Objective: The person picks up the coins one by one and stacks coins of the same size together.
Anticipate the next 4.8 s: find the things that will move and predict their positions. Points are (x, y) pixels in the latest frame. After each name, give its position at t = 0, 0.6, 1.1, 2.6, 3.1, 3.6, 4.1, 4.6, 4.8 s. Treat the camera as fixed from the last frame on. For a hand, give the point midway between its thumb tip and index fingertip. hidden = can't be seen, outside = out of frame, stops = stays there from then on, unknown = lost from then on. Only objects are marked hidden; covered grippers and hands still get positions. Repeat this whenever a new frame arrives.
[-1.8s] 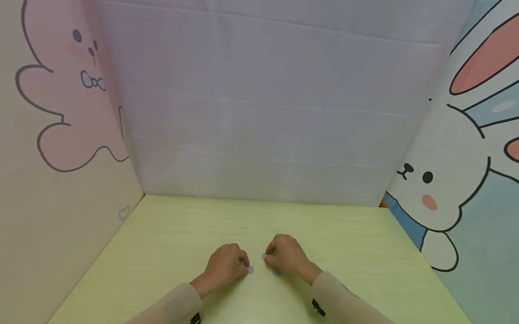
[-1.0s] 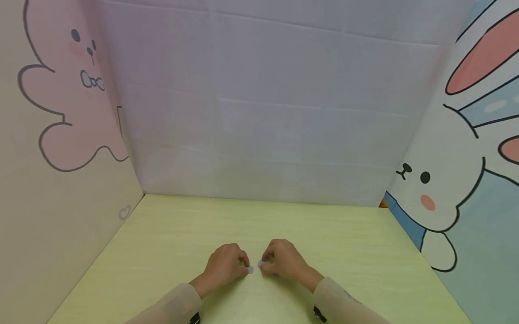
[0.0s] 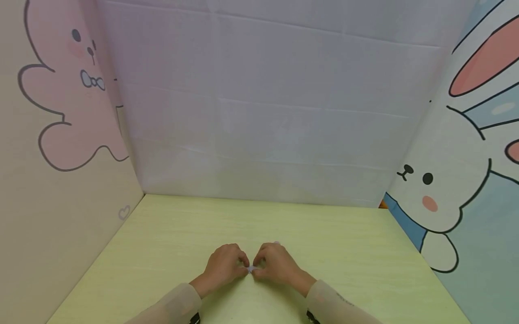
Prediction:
right hand: (253, 269) (251, 270) (253, 270) (250, 273) (251, 274) (254, 271) (266, 264) (274, 270) (276, 275)

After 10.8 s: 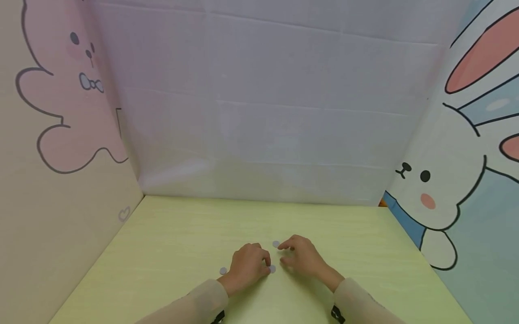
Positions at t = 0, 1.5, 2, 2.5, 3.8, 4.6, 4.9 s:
small silver coin: (276, 244) (276, 243) (275, 244) (276, 244) (279, 259) (273, 267) (272, 268)
right hand: (278, 255) (275, 244) (274, 244) (274, 246) (278, 259) (274, 267) (273, 268)

